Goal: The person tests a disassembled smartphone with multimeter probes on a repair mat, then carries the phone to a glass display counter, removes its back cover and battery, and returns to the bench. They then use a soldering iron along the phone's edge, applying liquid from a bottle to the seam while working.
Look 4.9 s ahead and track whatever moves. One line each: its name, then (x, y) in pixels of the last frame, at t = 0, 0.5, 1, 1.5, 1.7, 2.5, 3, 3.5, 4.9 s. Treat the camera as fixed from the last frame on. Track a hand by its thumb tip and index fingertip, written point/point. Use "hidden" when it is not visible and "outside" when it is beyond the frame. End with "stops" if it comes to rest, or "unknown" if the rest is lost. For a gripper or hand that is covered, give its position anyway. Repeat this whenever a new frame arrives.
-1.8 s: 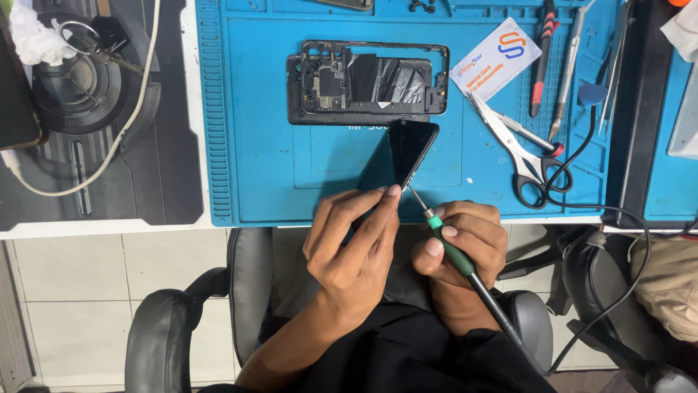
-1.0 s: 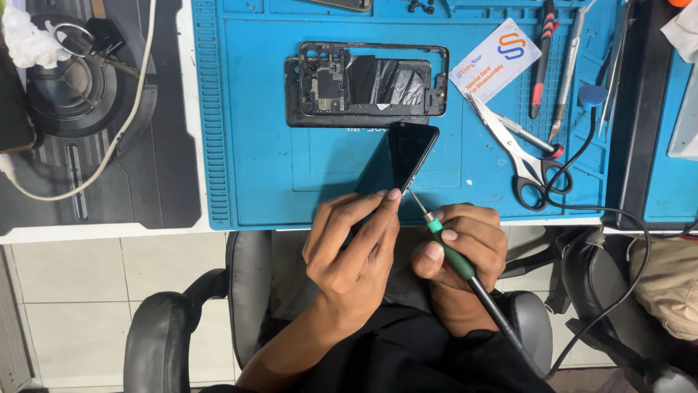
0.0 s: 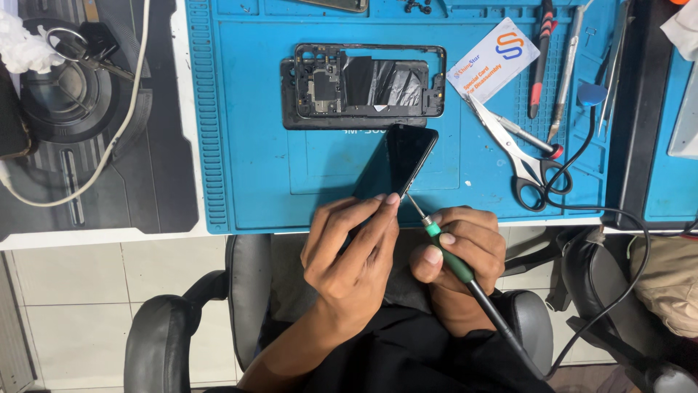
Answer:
right hand: (429, 238)/(453, 236) (431, 238)/(453, 236) (430, 237)/(452, 233) (433, 240)/(458, 235) (439, 245)/(462, 241) (439, 249)/(463, 245) (440, 251)/(462, 242) (438, 247)/(461, 240) (441, 253)/(464, 246)

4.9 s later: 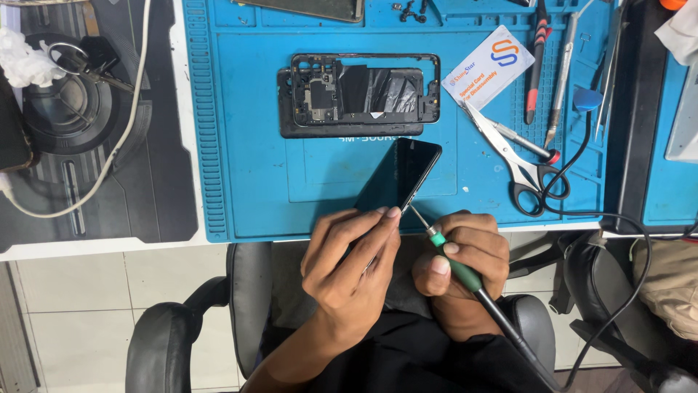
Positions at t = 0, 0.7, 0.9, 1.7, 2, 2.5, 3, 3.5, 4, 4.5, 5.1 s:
green-handled soldering iron: (464, 273) (469, 268) (468, 267) (470, 265) (470, 264) (467, 268) (466, 269) (452, 276) (451, 277) (452, 277) (442, 279)
right hand: (438, 255)/(460, 247) (444, 256)/(463, 246) (443, 255)/(461, 244) (443, 255)/(460, 242) (444, 253)/(462, 242) (443, 254)/(460, 243) (440, 254)/(459, 244) (426, 251)/(447, 248) (425, 252)/(448, 249) (426, 253)/(449, 250) (415, 251)/(439, 253)

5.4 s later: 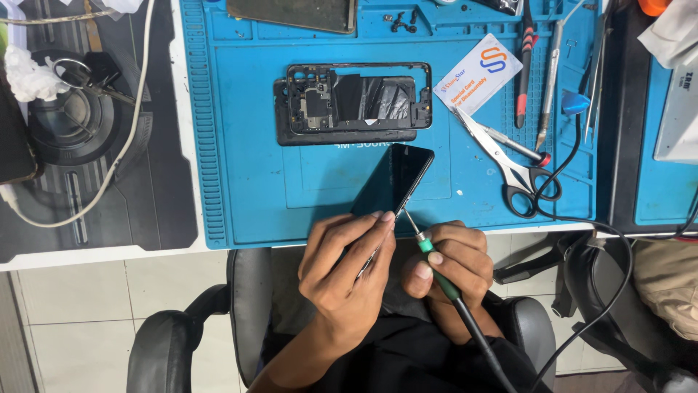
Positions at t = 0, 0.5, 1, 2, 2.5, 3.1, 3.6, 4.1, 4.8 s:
black smartphone without back cover: (387, 196) (388, 197) (387, 197) (386, 201) (382, 204) (383, 203) (384, 202) (398, 183) (405, 215)
green-handled soldering iron: (444, 283) (445, 284) (445, 283) (482, 270) (485, 256) (482, 255) (481, 255) (510, 227) (496, 229)
left hand: (389, 222)/(388, 210) (391, 222)/(389, 211) (390, 222)/(389, 212) (386, 223)/(384, 211) (374, 227)/(389, 209) (380, 231)/(396, 217) (378, 231)/(395, 213) (370, 205)/(363, 182) (392, 243)/(372, 227)
right hand: (418, 258)/(440, 257) (424, 259)/(443, 256) (421, 260)/(442, 257) (461, 260)/(480, 251) (465, 249)/(479, 231) (460, 244)/(469, 230) (464, 245)/(473, 231) (439, 210)/(474, 206) (417, 200)/(448, 202)

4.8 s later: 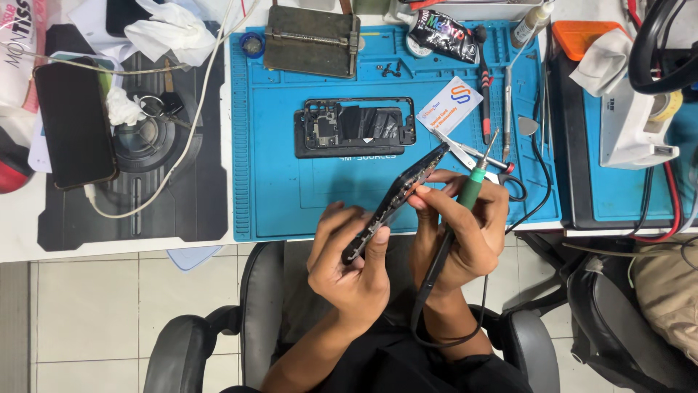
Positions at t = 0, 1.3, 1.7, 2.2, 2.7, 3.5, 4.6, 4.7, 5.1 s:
black smartphone without back cover: (395, 201) (375, 177) (374, 191) stops
green-handled soldering iron: (464, 205) (485, 224) (472, 219) (444, 246) stops
left hand: (386, 227)/(370, 214) (364, 198)/(366, 178) (359, 208)/(375, 190) (366, 214)/(384, 205) stops
right hand: (403, 189)/(424, 185) (479, 240)/(487, 192) (454, 221)/(472, 206) (423, 231)/(441, 224) stops

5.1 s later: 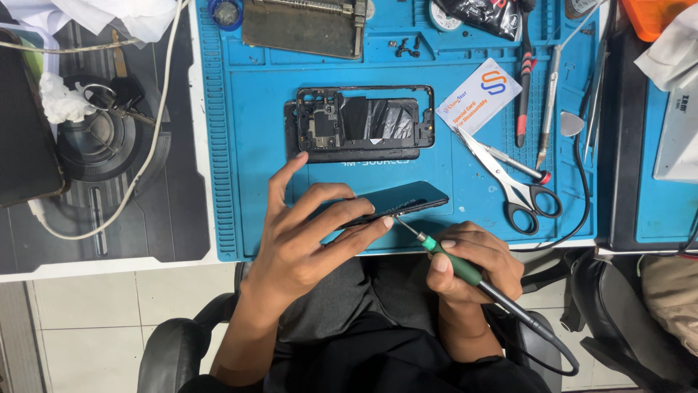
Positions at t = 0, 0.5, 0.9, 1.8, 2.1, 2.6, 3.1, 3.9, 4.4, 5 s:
black smartphone without back cover: (385, 205) (383, 205) (377, 203) (374, 188) (377, 196) (375, 202) (375, 205) (375, 208) (373, 204) (374, 201)
green-handled soldering iron: (461, 269) (460, 267) (652, 154) (566, 207) (515, 238) (502, 250) (498, 257) (497, 260) (492, 257) (489, 252)
small bottle of amber liquid: (582, 7) (582, 7) (582, 7) (511, 187) (473, 227) (459, 235) (456, 238) (457, 242) (451, 240) (447, 237)
left hand: (370, 227)/(392, 227) (368, 227)/(390, 225) (371, 211)/(362, 200) (368, 199)/(364, 187) (366, 205)/(364, 195) (365, 212)/(363, 202) (364, 215)/(360, 205) (364, 218)/(362, 209) (363, 217)/(361, 207) (361, 213)/(359, 205)
right hand: (436, 251)/(455, 239) (440, 251)/(458, 239) (612, 95)/(649, 84) (494, 205)/(544, 169) (455, 245)/(492, 214) (442, 243)/(474, 223) (440, 243)/(470, 228) (439, 245)/(471, 234) (434, 245)/(464, 231) (433, 243)/(462, 226)

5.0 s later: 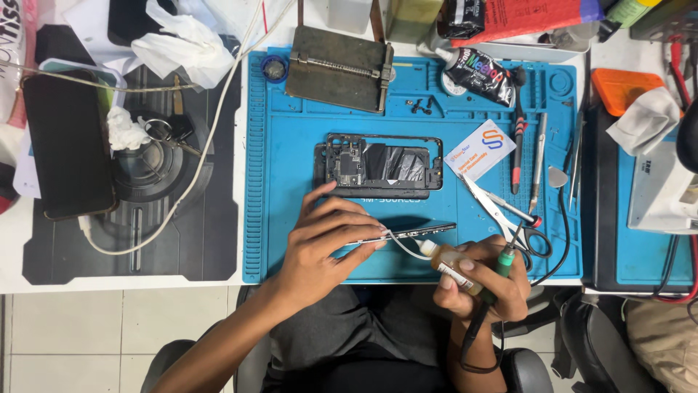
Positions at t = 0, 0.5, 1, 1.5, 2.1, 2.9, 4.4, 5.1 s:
green-handled soldering iron: (494, 284) (603, 165) (596, 91) (581, 222) (485, 283) (467, 302) (467, 300) (463, 306)
small bottle of amber liquid: (456, 269) (549, 126) (572, 89) (568, 78) stops
left hand: (380, 243)/(380, 235) (373, 238)/(373, 228) (377, 233)/(375, 221) (378, 237)/(377, 227) (377, 246)/(377, 238) (378, 254)/(378, 244) stops
right hand: (445, 273)/(470, 260) (536, 142)/(579, 151) (575, 55)/(609, 53) (577, 184)/(587, 163) (470, 280)/(481, 264) (448, 286)/(465, 278) (451, 286)/(462, 278) (443, 291)/(461, 281)

